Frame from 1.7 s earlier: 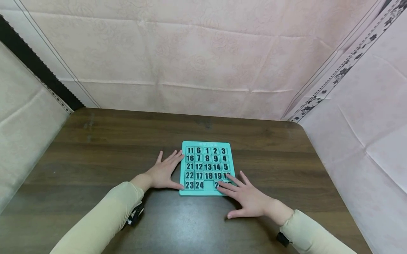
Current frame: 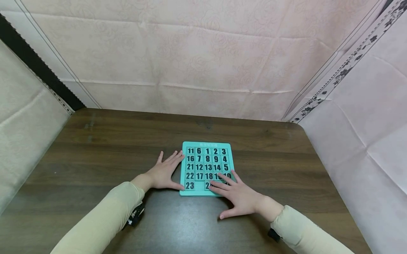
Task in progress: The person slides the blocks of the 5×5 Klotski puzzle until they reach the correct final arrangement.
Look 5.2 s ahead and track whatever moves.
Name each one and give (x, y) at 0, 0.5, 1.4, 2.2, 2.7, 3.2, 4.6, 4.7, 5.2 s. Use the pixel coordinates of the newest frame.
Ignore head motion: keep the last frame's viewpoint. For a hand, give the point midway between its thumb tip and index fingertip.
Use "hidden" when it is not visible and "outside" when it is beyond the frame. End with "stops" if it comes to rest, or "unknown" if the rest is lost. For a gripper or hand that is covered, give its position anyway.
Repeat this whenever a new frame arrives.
teal number tile 23: (190, 186) (190, 186) (199, 186) stops
teal number tile 22: (190, 176) (190, 176) (190, 176) (190, 177) hidden hidden (190, 186) stops
teal number tile 21: (190, 167) (190, 167) (190, 167) (190, 167) (190, 167) (190, 167) hidden hidden (191, 176)
right hand: (212, 201) (196, 202) (201, 202) (194, 189) unknown

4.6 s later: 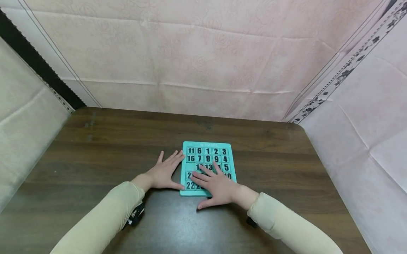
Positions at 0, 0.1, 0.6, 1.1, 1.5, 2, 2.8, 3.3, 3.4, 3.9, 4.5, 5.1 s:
teal number tile 16: (191, 159) (191, 159) (191, 159) (190, 159) (191, 165) stops
teal number tile 11: (191, 150) (191, 150) (191, 150) (191, 150) (191, 150) (191, 150) (191, 151) (191, 154) (191, 155) (191, 159) stops

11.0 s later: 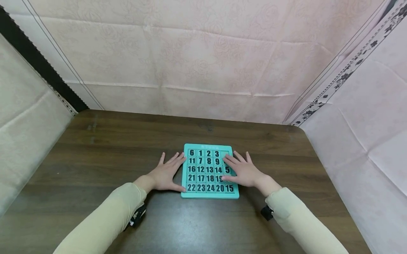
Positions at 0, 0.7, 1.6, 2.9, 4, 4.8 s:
teal number tile 5: (228, 170) (228, 170) (228, 170) (227, 163) stops

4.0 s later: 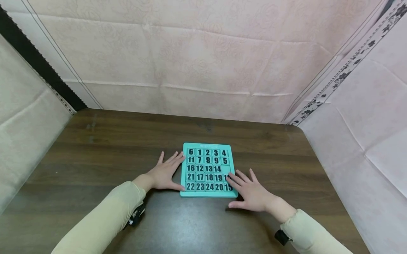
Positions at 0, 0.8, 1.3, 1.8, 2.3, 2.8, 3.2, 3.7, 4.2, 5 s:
teal number tile 20: (219, 187) (219, 187) (219, 187) (219, 187) (219, 187) (218, 187) (221, 187) (228, 188) hidden hidden
teal number tile 10: (227, 178) (226, 172) (226, 169) stops
teal number tile 15: (228, 188) (228, 188) (228, 188) (227, 183) (226, 178) stops

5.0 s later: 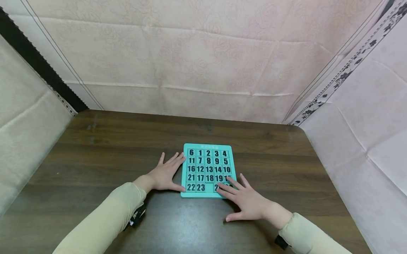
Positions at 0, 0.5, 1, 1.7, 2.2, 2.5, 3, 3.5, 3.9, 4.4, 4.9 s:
teal number tile 23: (201, 188) (201, 188) hidden hidden (209, 188) hidden hidden hidden hidden hidden hidden
teal number tile 22: (191, 188) (191, 188) (191, 188) (191, 188) (191, 188) (191, 188) (195, 188) (199, 188) (200, 188) (201, 188) hidden

